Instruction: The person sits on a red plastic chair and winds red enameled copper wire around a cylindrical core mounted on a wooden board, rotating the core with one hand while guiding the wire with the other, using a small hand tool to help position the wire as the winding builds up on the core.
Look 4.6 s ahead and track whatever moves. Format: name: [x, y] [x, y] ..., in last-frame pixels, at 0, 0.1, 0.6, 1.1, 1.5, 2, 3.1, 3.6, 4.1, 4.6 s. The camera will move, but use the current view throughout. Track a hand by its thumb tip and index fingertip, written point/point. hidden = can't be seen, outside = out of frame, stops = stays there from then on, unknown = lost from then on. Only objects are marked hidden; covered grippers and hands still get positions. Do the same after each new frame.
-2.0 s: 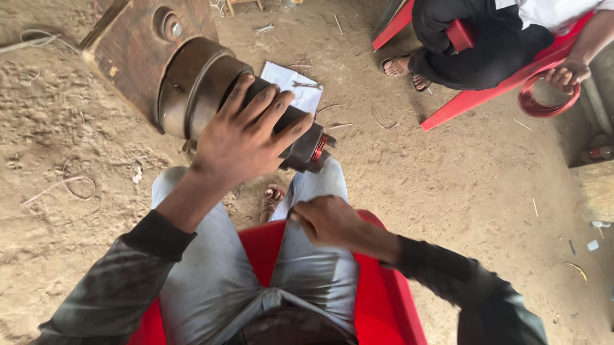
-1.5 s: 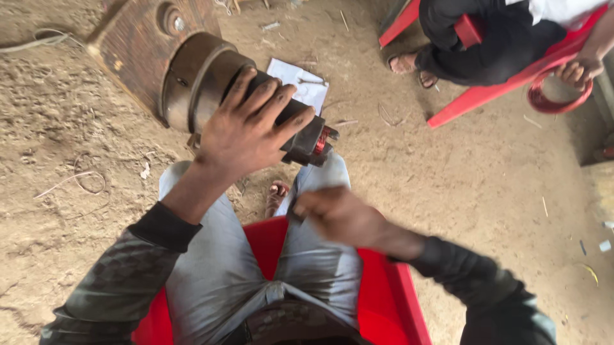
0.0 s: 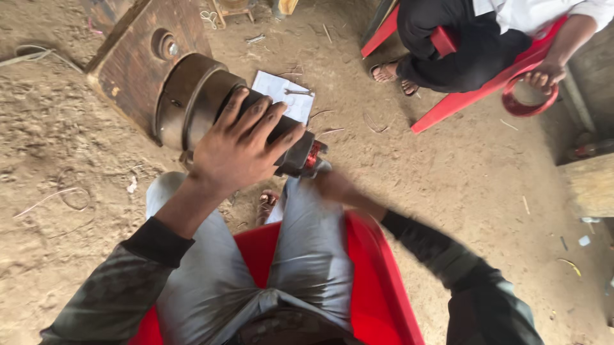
small black wire guide tool: [309, 182] [285, 227] [298, 205] [325, 129] [328, 129] hidden [321, 143] [287, 222] [302, 212] [327, 141]
red enameled copper wire winding: [313, 155] [312, 155] [310, 155] [312, 158] [311, 159] [312, 159] [308, 164] [309, 165] stops
left hand: [283, 147]/[302, 122] [281, 148]/[299, 122] [279, 158]/[298, 127] [291, 155]/[297, 126] [284, 152]/[299, 126] [281, 155]/[302, 128] [280, 162]/[294, 136] [280, 156]/[295, 135] [279, 160]/[298, 138] [282, 161]/[295, 137]
right hand: [317, 183]/[309, 182] [300, 215]/[293, 216] [308, 202]/[310, 198] [332, 151]/[326, 144] [336, 146]/[337, 147] [310, 168]/[307, 165] [320, 154]/[319, 155] [302, 212]/[297, 214] [328, 209]/[308, 212] [331, 155]/[326, 149]

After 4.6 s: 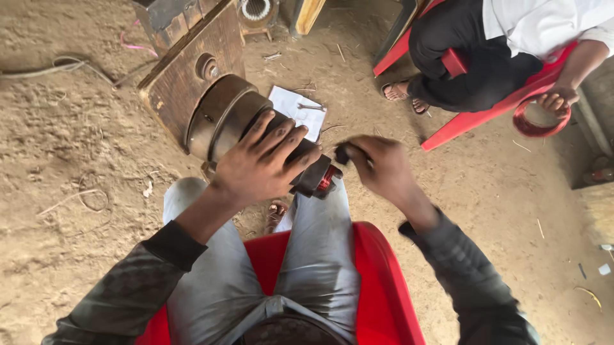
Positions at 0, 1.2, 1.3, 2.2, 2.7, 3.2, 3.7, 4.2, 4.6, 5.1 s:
small black wire guide tool: [342, 153] [296, 207] [296, 203] [401, 15] [388, 87] [408, 100] [502, 83] [422, 157] [397, 169] [357, 191]
red enameled copper wire winding: [327, 178] [325, 162] [321, 162] [325, 176] [328, 172] [322, 172] stops
left hand: [300, 170]/[314, 147] [303, 177]/[318, 127] [306, 187]/[314, 129] [320, 203]/[314, 141] [322, 195]/[312, 138] [319, 193]/[308, 137] stops
right hand: [346, 166]/[341, 161] [301, 205]/[307, 207] [303, 198]/[308, 200] [414, 10]/[405, 36] [427, 77]/[383, 83] [414, 101]/[407, 86] [501, 92]/[509, 74] [436, 154]/[434, 145] [411, 168]/[391, 160] [367, 190]/[362, 185]

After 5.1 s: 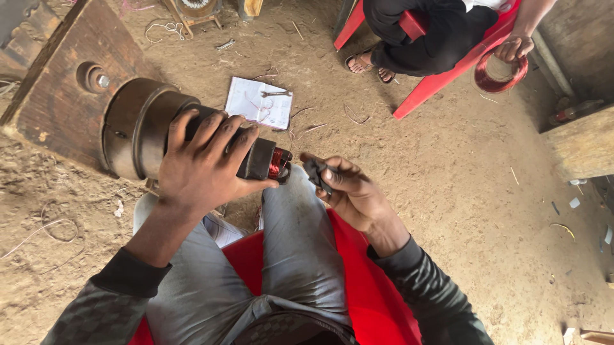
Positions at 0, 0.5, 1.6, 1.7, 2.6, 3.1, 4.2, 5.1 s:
small black wire guide tool: [318, 174] [302, 146] [375, 141] [392, 136] [326, 127] [379, 152] [353, 151] [307, 134]
right hand: [327, 172]/[321, 167] [313, 143]/[304, 138] [382, 136]/[374, 132] [396, 132]/[388, 129] [337, 122]/[325, 120] [383, 146]/[377, 145] [360, 139]/[352, 139] [316, 130]/[306, 134]

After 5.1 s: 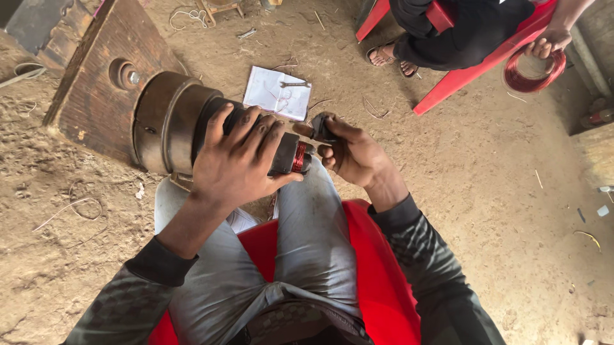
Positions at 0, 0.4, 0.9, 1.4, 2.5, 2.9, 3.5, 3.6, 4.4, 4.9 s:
stepped cylindrical winding core on wooden board: [181, 126] [183, 125] [184, 125] [186, 124] [186, 122] [187, 121] [189, 119] [188, 116] [225, 122] [215, 120]
small black wire guide tool: [323, 127] [342, 121] [395, 112] hidden hidden hidden [382, 83] [390, 109] [339, 99] [351, 137]
red enameled copper wire winding: [299, 157] [301, 157] [302, 155] [305, 154] [305, 141] [302, 142] [307, 146] [308, 147] [329, 163] [321, 160]
left hand: [301, 177]/[276, 124] [301, 177]/[277, 123] [301, 176]/[276, 124] [302, 174]/[280, 123] [291, 148]/[278, 115] [278, 163]/[279, 115] [277, 166]/[285, 142] [278, 162]/[285, 140] [305, 174]/[314, 155] [296, 172]/[306, 153]
right hand: [333, 123]/[322, 127] [348, 112]/[335, 112] [405, 97]/[394, 100] outside outside outside [391, 72]/[383, 70] [397, 97]/[391, 97] [341, 105]/[341, 98] [340, 140]/[333, 129]

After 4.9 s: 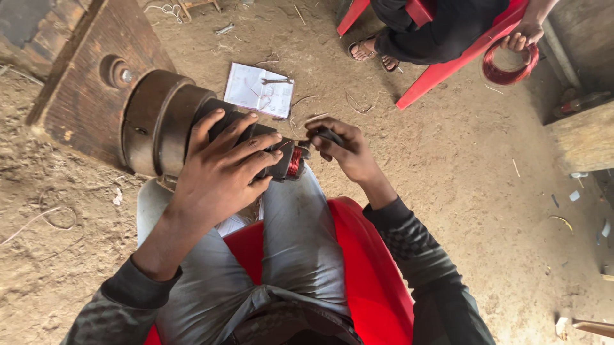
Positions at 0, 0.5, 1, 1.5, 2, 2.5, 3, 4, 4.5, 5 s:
small black wire guide tool: [324, 136] [320, 169] [320, 156] [316, 169] [318, 173] [313, 182] [321, 195] [277, 175] [277, 200] [284, 221]
red enameled copper wire winding: [295, 161] [294, 162] [294, 161] [294, 160] [293, 161] [292, 160] [292, 160] [302, 146] [306, 150] [301, 152]
left hand: [267, 177]/[275, 157] [267, 176]/[275, 157] [266, 178]/[273, 157] [266, 178]/[273, 158] [266, 178]/[273, 158] [266, 177]/[273, 157] [267, 176]/[273, 156] [267, 168]/[255, 112] [280, 179]/[264, 113] [272, 176]/[260, 116]
right hand: [313, 139]/[305, 128] [325, 171]/[314, 152] [327, 157]/[319, 151] [320, 175]/[309, 167] [328, 173]/[317, 169] [329, 167]/[320, 181] [331, 192]/[315, 192] [277, 178]/[278, 167] [280, 199]/[283, 195] [286, 214]/[287, 211]

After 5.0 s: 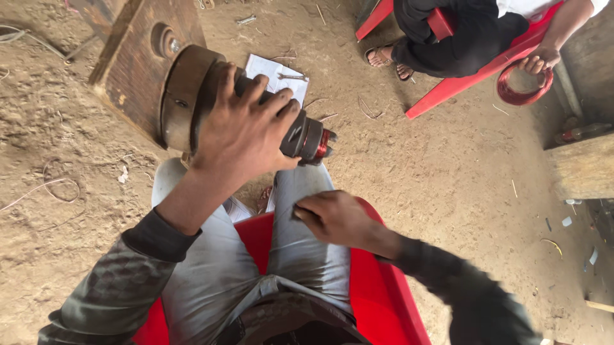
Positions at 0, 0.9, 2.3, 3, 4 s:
stepped cylindrical winding core on wooden board: [209, 103] [211, 106] [158, 73] [225, 69] [204, 90]
small black wire guide tool: [298, 213] [322, 100] hidden [313, 169] [316, 72]
red enameled copper wire winding: [322, 145] [323, 155] [279, 85] [332, 104] [315, 133]
left hand: [293, 165]/[288, 103] [293, 173]/[293, 113] [266, 112]/[241, 46] [303, 131]/[304, 59] [285, 143]/[283, 91]
right hand: [302, 206]/[302, 203] [327, 125]/[322, 117] [264, 150]/[267, 151] [329, 165]/[326, 170] [331, 91]/[322, 83]

